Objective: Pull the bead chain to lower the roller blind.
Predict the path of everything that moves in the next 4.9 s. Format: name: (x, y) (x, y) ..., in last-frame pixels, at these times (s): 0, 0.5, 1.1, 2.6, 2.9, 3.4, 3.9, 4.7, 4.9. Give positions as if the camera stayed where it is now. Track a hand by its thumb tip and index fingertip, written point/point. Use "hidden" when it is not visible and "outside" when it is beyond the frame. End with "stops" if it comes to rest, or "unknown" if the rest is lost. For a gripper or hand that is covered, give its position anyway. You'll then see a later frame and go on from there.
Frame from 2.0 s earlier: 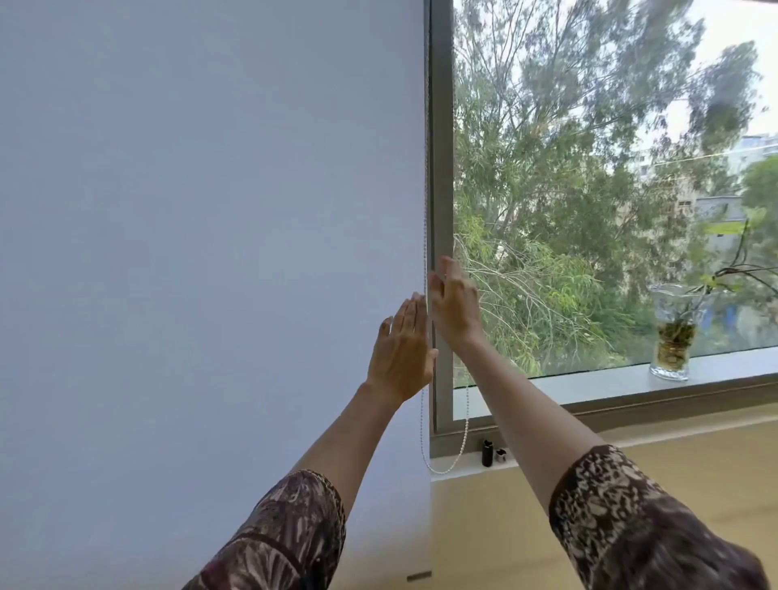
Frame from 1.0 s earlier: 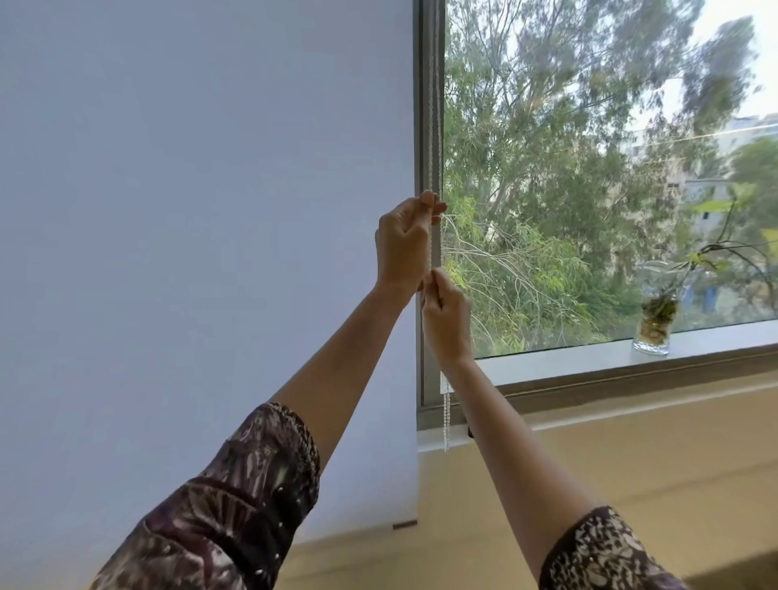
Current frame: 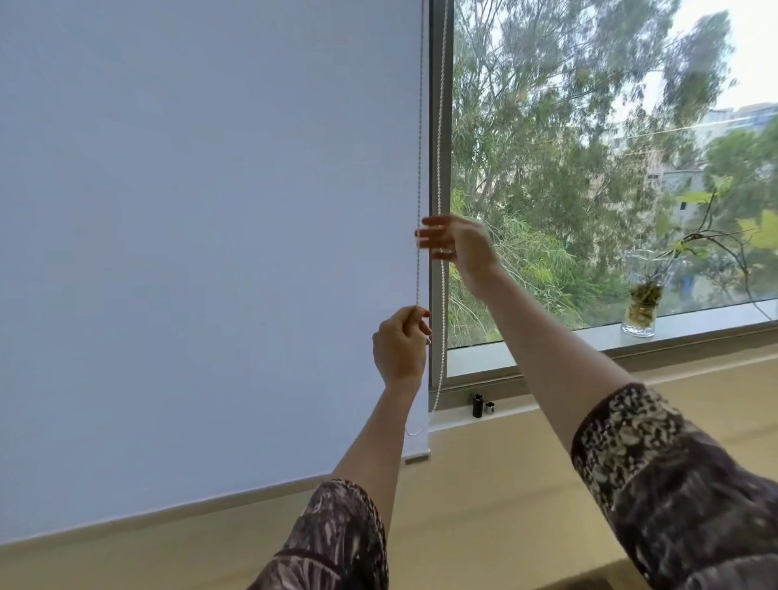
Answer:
white bead chain: (419, 262) (438, 231) (456, 235) (443, 244) (453, 221) (447, 228) (437, 224) (433, 238) (452, 204)
pale roller blind: (213, 249) (210, 247) (224, 230) (225, 188) (225, 179) (223, 155) (230, 136) (223, 96) (228, 87)
left hand: (413, 312)/(430, 318) (426, 340)/(441, 345) (417, 289)/(424, 293) (440, 326)/(453, 330) (447, 343)/(454, 348) (432, 240)/(441, 244) (443, 261)/(455, 263) (440, 361)/(452, 363) (436, 359)/(434, 352)
right hand: (443, 237)/(421, 230) (440, 114)/(422, 110) (458, 223)/(443, 233) (448, 167)/(430, 176) (455, 212)/(439, 216) (446, 286)/(435, 293) (441, 352)/(433, 366) (446, 192)/(431, 197) (442, 218)/(430, 223)

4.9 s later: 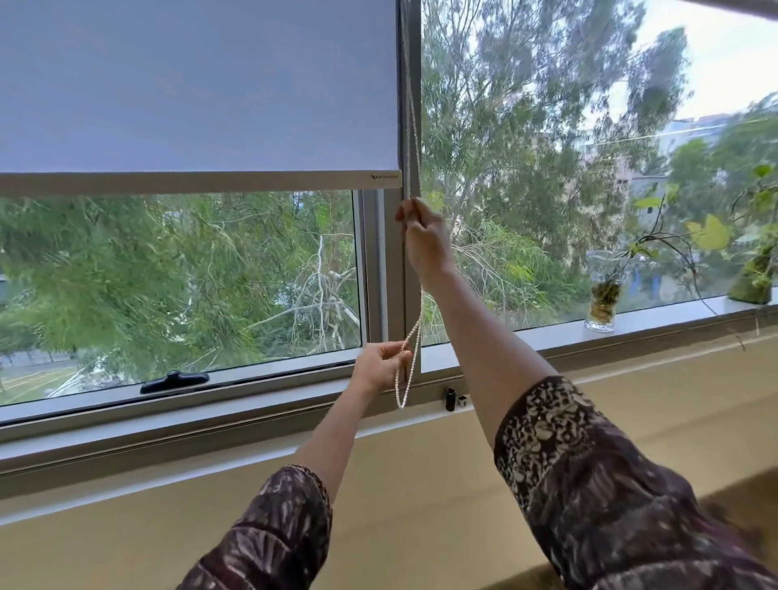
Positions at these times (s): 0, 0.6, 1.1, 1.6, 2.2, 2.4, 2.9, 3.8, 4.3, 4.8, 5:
white bead chain: (416, 207) (402, 228) (381, 207) (381, 191) (401, 142) (424, 154) (466, 110) (481, 33) (493, 101) (510, 120) (503, 94)
pale roller blind: (201, 95) (182, 51) outside outside outside outside hidden hidden hidden hidden hidden
left hand: (406, 353)/(405, 347) (404, 203)/(411, 203) (379, 280)/(389, 275) (391, 302)/(403, 297) (400, 170)/(414, 164) (415, 198)/(427, 197) (450, 280)/(483, 275) (499, 62)/(497, 89) (470, 262)/(491, 242) (479, 421)/(496, 397) (455, 391)/(466, 377)
right hand: (408, 220)/(396, 225) (402, 293)/(392, 306) (408, 272)/(393, 282) (389, 162)/(367, 170) (399, 291)/(375, 305) (416, 336)/(393, 361) (518, 149)/(465, 183) (486, 323)/(465, 361) (544, 319)/(484, 348) (508, 203)/(461, 219) (483, 251)/(455, 280)

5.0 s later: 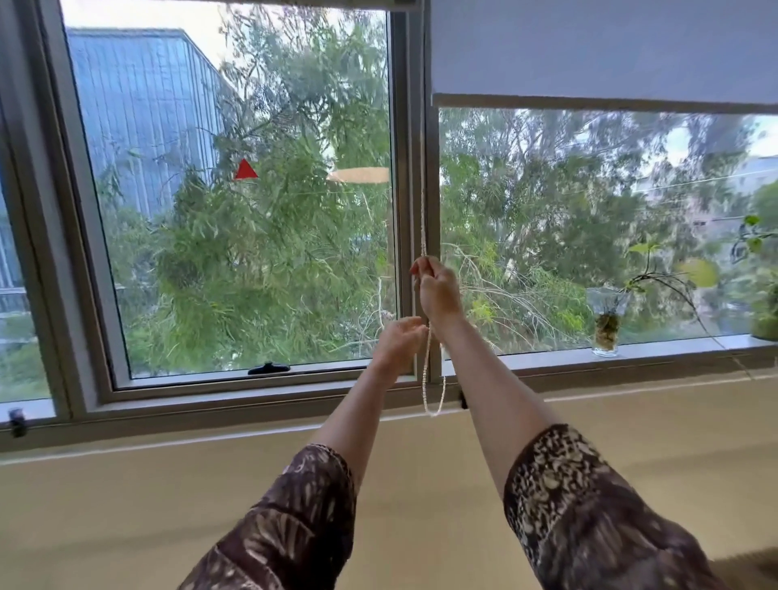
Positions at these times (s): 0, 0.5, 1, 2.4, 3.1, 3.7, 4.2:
white bead chain: (424, 219) (414, 213) (436, 224) (422, 205) (436, 182) (427, 174) (426, 190)
pale roller blind: (267, 4) outside hidden outside outside outside outside
left hand: (420, 329)/(428, 326) (419, 236)/(421, 237) (438, 312)/(450, 303) (432, 312)/(449, 301) (441, 234)/(450, 236) (423, 266)/(439, 246) (426, 305)/(441, 285)
right hand: (424, 269)/(410, 277) (414, 328)/(405, 341) (451, 267)/(434, 279) (446, 289)/(430, 300) (432, 298)/(422, 303) (440, 328)/(431, 341) (431, 252)/(424, 261)

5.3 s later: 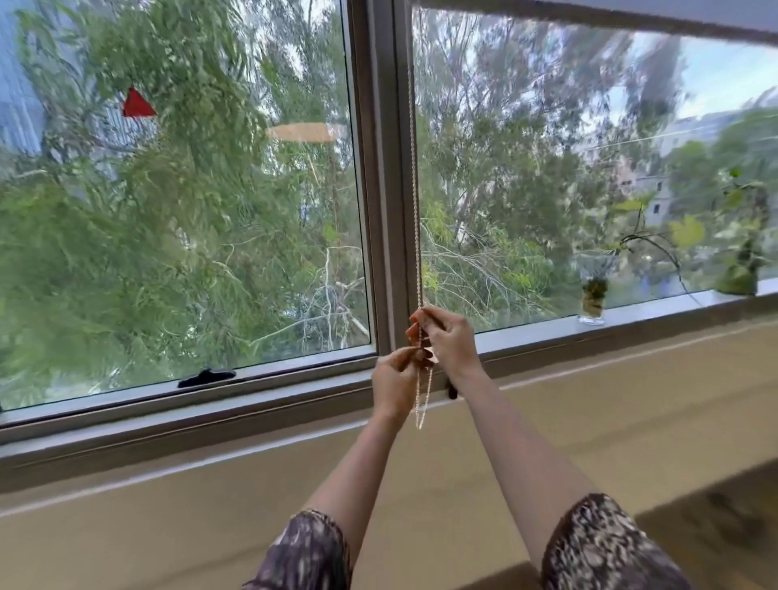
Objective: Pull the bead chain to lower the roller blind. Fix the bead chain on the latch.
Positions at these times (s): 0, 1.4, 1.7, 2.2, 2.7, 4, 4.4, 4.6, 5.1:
white bead chain: (417, 225) (404, 272) (412, 277) (409, 293) (408, 293) (410, 289) (414, 294) stops
small black and white latch insert: (465, 391) (465, 391) (465, 391) (463, 388) (464, 388) (423, 378) (422, 384) (424, 387) (428, 386)
left hand: (418, 362)/(429, 355) (422, 387)/(421, 383) (430, 381)/(427, 379) (435, 380)/(432, 381) (432, 380)/(429, 379) (422, 386)/(420, 386) (425, 390)/(421, 385) (426, 393)/(423, 386) (433, 386)/(434, 380)
right hand: (421, 317)/(412, 321) (445, 367)/(443, 366) (466, 374)/(463, 373) (466, 389)/(464, 384) (466, 388)/(463, 384) (428, 380)/(419, 373) (427, 385)/(418, 379) (429, 387)/(420, 383) (431, 387)/(425, 383)

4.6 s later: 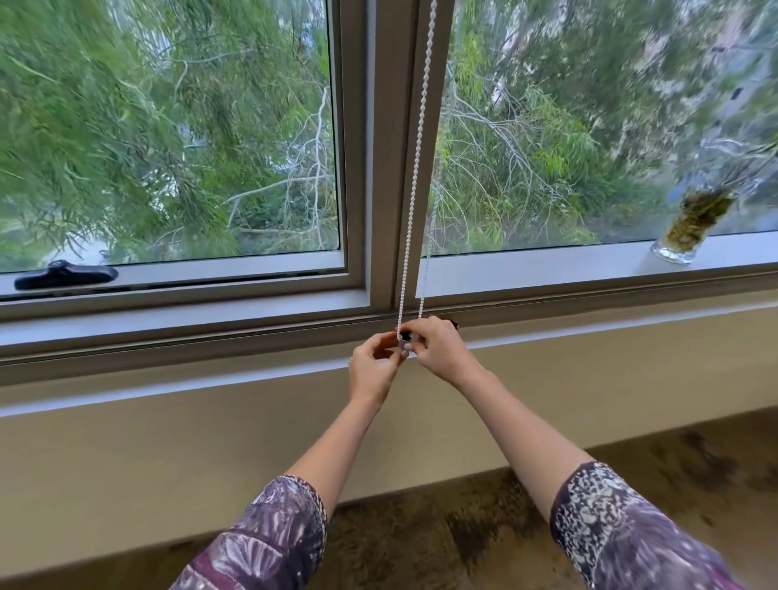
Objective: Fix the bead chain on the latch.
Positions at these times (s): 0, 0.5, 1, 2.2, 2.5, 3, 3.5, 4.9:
white bead chain: (415, 182) (422, 181) (429, 180) (470, 179) (472, 180) (462, 187) (459, 190) (421, 198)
small black and white latch insert: (406, 338) (413, 338) (423, 337) (471, 317) (472, 315) (462, 314) (456, 313) (396, 357)
black cylindrical latch housing: (455, 325) hidden hidden (451, 332) (449, 331) (444, 333) (442, 333) (381, 369)
left hand: (407, 351)/(404, 339) (420, 344)/(422, 335) (426, 350)/(424, 334) (457, 341)/(439, 325) (457, 336)/(447, 329) (464, 335)/(447, 336) (462, 335)/(447, 334) (398, 368)/(392, 358)
right hand: (413, 342)/(400, 332) (416, 342)/(409, 333) (426, 348)/(425, 327) (468, 324)/(469, 315) (469, 320)/(469, 313) (461, 320)/(461, 311) (456, 319)/(456, 311) (397, 364)/(390, 353)

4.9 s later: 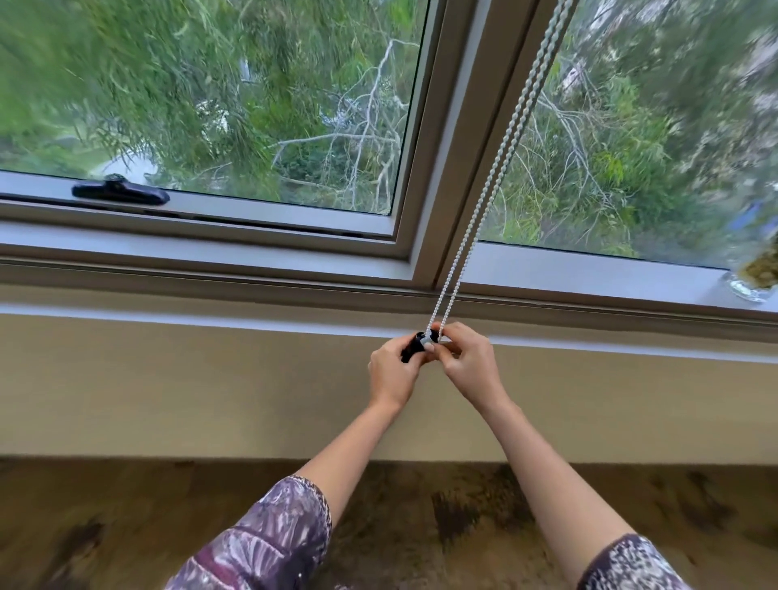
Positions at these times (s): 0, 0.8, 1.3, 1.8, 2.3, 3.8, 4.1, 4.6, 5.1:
white bead chain: (496, 176) (505, 190) (496, 198) (494, 206) (487, 198) (485, 197) (486, 186) (486, 187) (493, 174)
left hand: (431, 349)/(427, 338) (417, 365)/(426, 345) (409, 367)/(422, 347) (405, 370)/(425, 348) (399, 366)/(418, 345) (403, 360)/(421, 342) stops
right hand: (431, 346)/(427, 333) (440, 350)/(439, 340) (438, 359)/(437, 347) (436, 360)/(431, 344) (430, 356)/(426, 342) (429, 349)/(426, 339) (427, 345)/(431, 346) (422, 344)/(423, 337) (418, 340)/(420, 332)

